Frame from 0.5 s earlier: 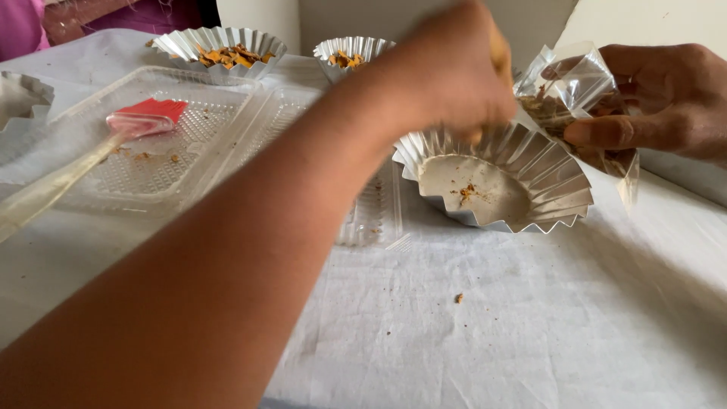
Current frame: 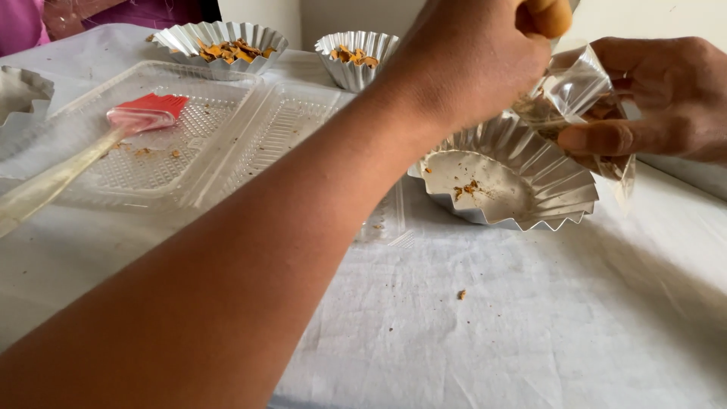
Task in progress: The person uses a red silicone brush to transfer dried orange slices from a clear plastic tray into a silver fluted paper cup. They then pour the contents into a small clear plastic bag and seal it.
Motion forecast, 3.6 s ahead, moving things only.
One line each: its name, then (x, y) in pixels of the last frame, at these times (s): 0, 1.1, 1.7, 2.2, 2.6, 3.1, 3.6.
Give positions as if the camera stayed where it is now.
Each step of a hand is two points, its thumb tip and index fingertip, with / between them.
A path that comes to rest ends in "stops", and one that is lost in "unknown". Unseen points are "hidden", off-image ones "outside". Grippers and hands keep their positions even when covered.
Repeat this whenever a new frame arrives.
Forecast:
left hand: (503, 67)/(524, 71) (428, 144)/(438, 144) (427, 145)/(456, 136) (465, 178)/(474, 181) (491, 166)/(473, 164) (524, 68)/(494, 86) (432, 169)/(455, 175)
right hand: (569, 143)/(547, 105) (574, 132)/(550, 81) (569, 139)/(544, 91) (572, 136)/(549, 88) (578, 132)/(557, 90) (570, 140)/(547, 97) (575, 135)/(547, 83)

